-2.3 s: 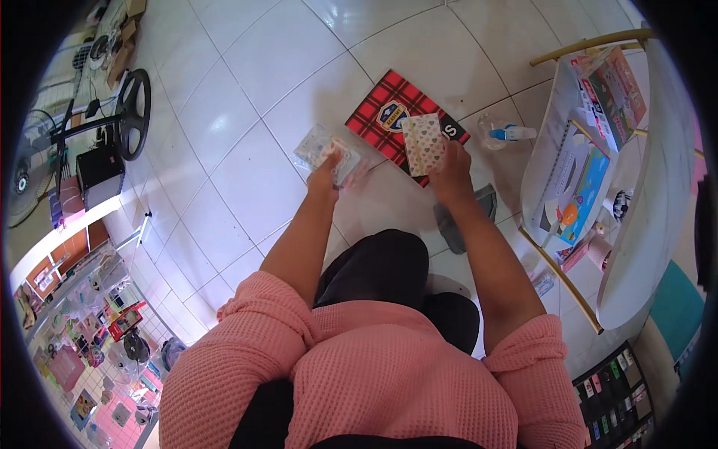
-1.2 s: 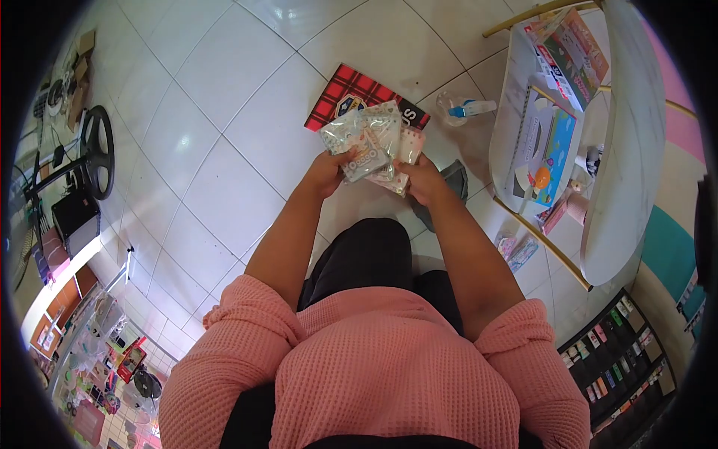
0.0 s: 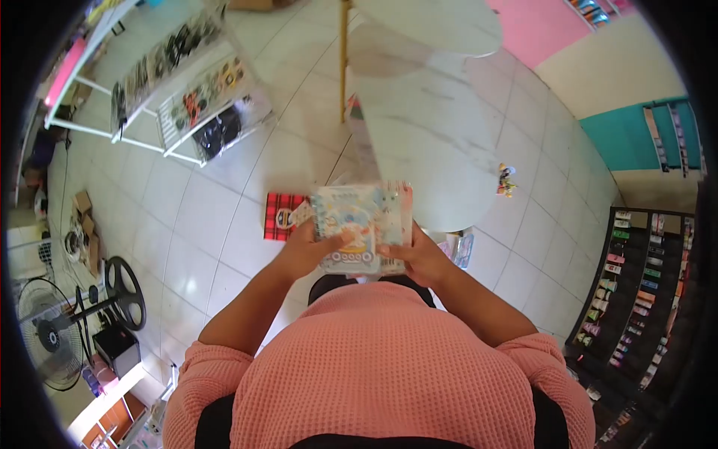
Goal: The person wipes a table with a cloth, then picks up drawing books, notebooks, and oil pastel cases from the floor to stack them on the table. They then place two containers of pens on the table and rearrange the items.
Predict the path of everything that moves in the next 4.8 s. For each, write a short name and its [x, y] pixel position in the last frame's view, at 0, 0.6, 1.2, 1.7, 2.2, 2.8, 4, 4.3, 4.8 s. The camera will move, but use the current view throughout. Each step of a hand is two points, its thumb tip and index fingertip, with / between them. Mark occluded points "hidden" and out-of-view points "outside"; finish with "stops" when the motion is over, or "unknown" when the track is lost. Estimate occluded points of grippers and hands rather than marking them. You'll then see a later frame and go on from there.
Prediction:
bunch of small wrapped spiral notebooks: [361, 228] [485, 227] [447, 160] [437, 116] [433, 108] [411, 68] [408, 59] [411, 56] [404, 55]
left hand: [349, 234]/[350, 217] [468, 231]/[457, 216] [412, 168]/[404, 163] [417, 127]/[404, 128] [417, 127]/[404, 123] [403, 80]/[362, 70] [409, 75]/[403, 57] [402, 75]/[400, 55] [394, 75]/[392, 58]
right hand: [383, 248]/[380, 211] [491, 250]/[486, 216] [468, 178]/[465, 158] [460, 129]/[452, 116] [455, 123]/[455, 107] [431, 75]/[440, 68] [427, 73]/[433, 51] [425, 71]/[428, 52] [424, 70]/[420, 50]

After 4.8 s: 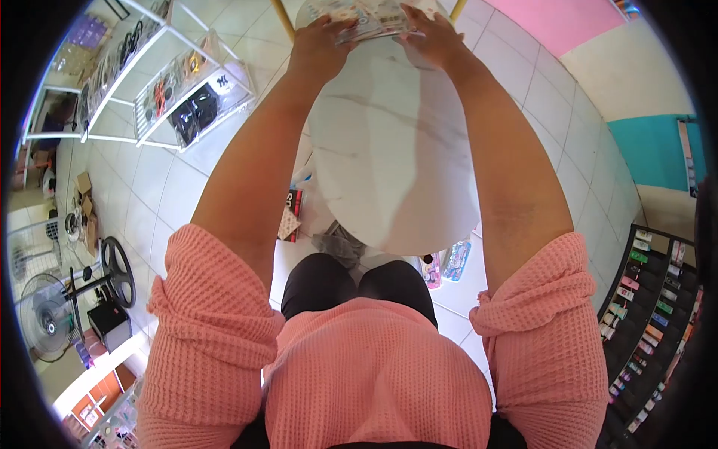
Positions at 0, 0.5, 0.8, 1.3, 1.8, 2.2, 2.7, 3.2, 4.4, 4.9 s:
red plaid Campus notebook pack: [293, 208] [293, 208] [293, 208] [293, 208] [293, 208] [293, 208] [293, 208] [293, 208] [293, 208] [267, 217]
cream heart-patterned notebook: [287, 223] [287, 223] [287, 223] [287, 223] [287, 223] [287, 223] [283, 224] [281, 238] [453, 251] [450, 257]
left hand: [355, 43]/[353, 21] [350, 42]/[351, 29] [353, 38]/[350, 18] [355, 38]/[351, 18] [301, 66]/[290, 49] [257, 219]/[259, 227] [289, 225]/[278, 243] [283, 243]/[289, 239] [298, 243]/[287, 230] [277, 234]/[281, 245]
right hand: [404, 36]/[400, 13] [404, 28]/[402, 9] [398, 33]/[404, 7] [401, 37]/[407, 10] [410, 49]/[419, 28] [299, 277]/[298, 276] [303, 249]/[308, 251] [295, 254]/[301, 240] [447, 267]/[459, 266] [366, 265]/[376, 260]

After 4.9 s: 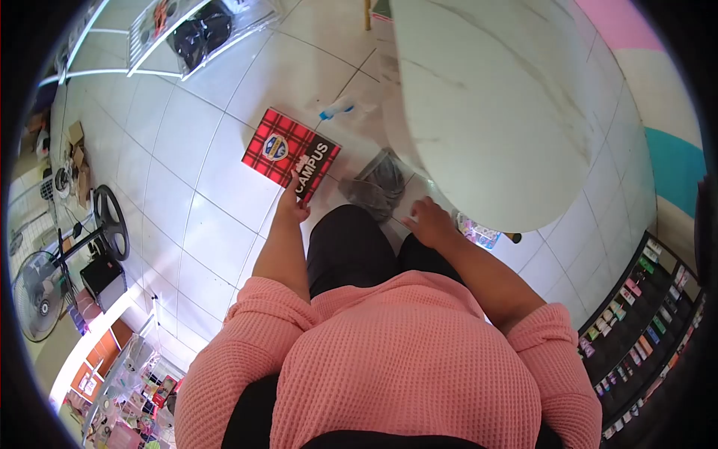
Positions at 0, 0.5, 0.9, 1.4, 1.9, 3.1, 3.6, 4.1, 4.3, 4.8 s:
red plaid Campus notebook pack: [291, 154] [266, 174] [211, 147] [535, 65] [526, 28] [517, 38] [517, 35] [505, 33] [503, 32] [534, 36]
left hand: [296, 174]/[299, 187] [249, 197]/[258, 189] [206, 259]/[206, 196] [500, 95]/[480, 54] [512, 48]/[475, 21] [511, 55]/[454, 16] [508, 57]/[448, 11] [509, 50]/[467, 22] [512, 51]/[477, 22] [552, 103]/[545, 37]
right hand: [406, 221]/[417, 216] [325, 224]/[340, 229] [384, 218]/[356, 182] [573, 148]/[584, 114] [569, 79]/[573, 67] [557, 81]/[570, 77] [559, 79]/[572, 72] [551, 74]/[565, 59] [558, 83]/[563, 63] [577, 117]/[591, 85]

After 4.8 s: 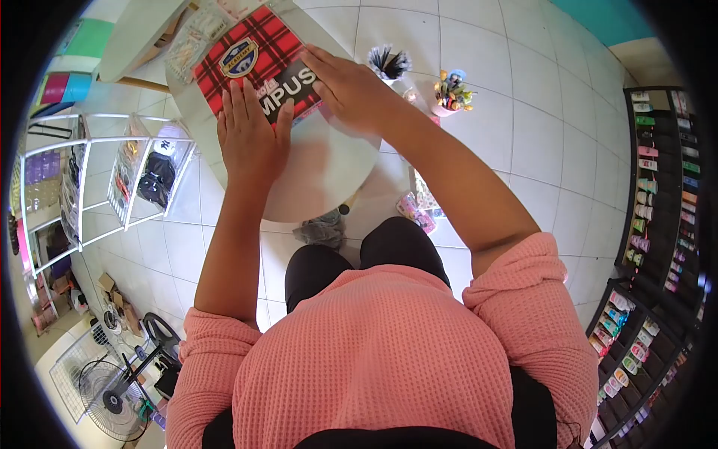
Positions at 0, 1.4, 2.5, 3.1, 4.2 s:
cream heart-patterned notebook: [424, 191] [432, 175] [204, 91] [202, 88] [265, 51]
left hand: [287, 104]/[242, 79] [410, 131]/[409, 123] [208, 104]/[216, 103] [210, 91]/[199, 94] [391, 188]/[395, 171]
right hand: [317, 86]/[308, 51] [421, 187]/[441, 179] [249, 104]/[261, 89] [243, 90]/[253, 67] [418, 147]/[444, 137]

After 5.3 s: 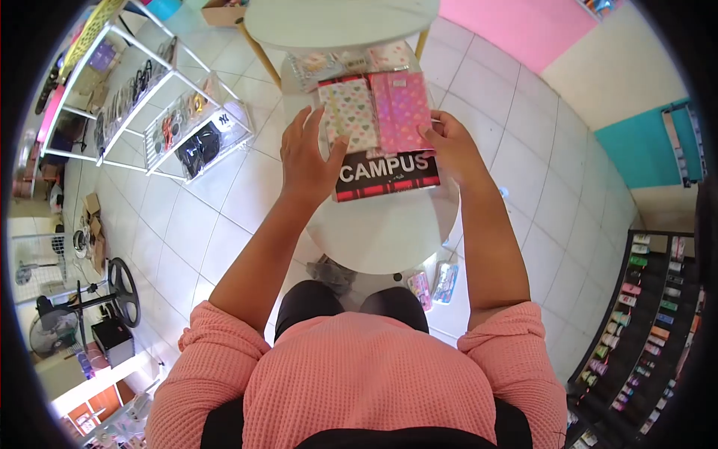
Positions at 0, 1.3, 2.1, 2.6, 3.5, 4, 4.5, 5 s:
cream heart-patterned notebook: [349, 114] [355, 137] [353, 147] [355, 152] [355, 156] [359, 156] [353, 157] [353, 157]
pink patterned notebook: [402, 111] [403, 131] [401, 141] [405, 146] stops
left hand: [343, 140]/[323, 111] [357, 172]/[322, 138] [357, 188]/[323, 146] [358, 198]/[327, 149] [356, 202]/[355, 169] [374, 210]/[368, 167] [406, 333]/[402, 324] [411, 285]/[411, 269]
right hand: [423, 127]/[424, 117] [421, 154]/[431, 134] [403, 194]/[421, 144] [412, 192]/[428, 151] [419, 191]/[425, 161] [422, 207]/[440, 171] [425, 294]/[421, 304] [424, 302]/[420, 305]

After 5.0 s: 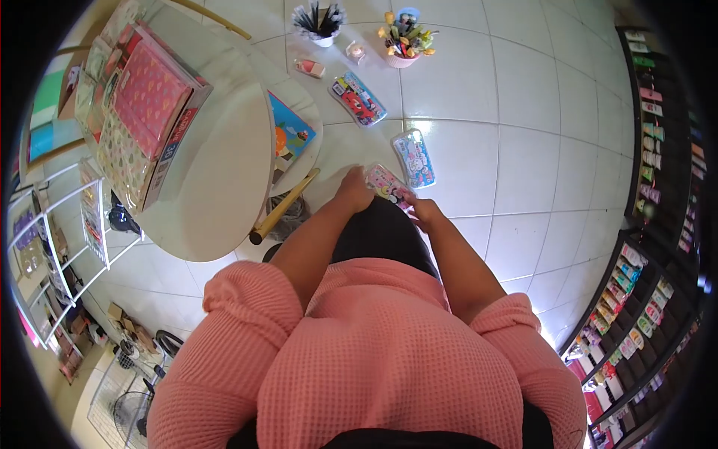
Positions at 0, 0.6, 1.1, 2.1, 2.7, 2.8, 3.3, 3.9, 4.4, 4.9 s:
pink oil pastel case: [389, 186] [403, 193] [104, 321] [86, 323] [179, 222] [170, 211] [158, 211] [154, 205] [162, 200] [159, 209]
left hand: [372, 188]/[362, 168] [384, 200]/[374, 189] [134, 296]/[151, 248] [109, 307]/[124, 292] [168, 257]/[178, 247] [169, 246]/[174, 237] [173, 238]/[169, 234] [173, 236]/[168, 220] [186, 232]/[175, 218] [177, 240]/[171, 227]
right hand: [404, 196]/[406, 200] [446, 181]/[450, 170] [278, 189]/[294, 120] [94, 278]/[97, 223] [255, 149]/[263, 118] [236, 145]/[247, 120] [226, 147]/[227, 115] [226, 150]/[221, 115] [230, 154]/[230, 119] [224, 168]/[225, 127]

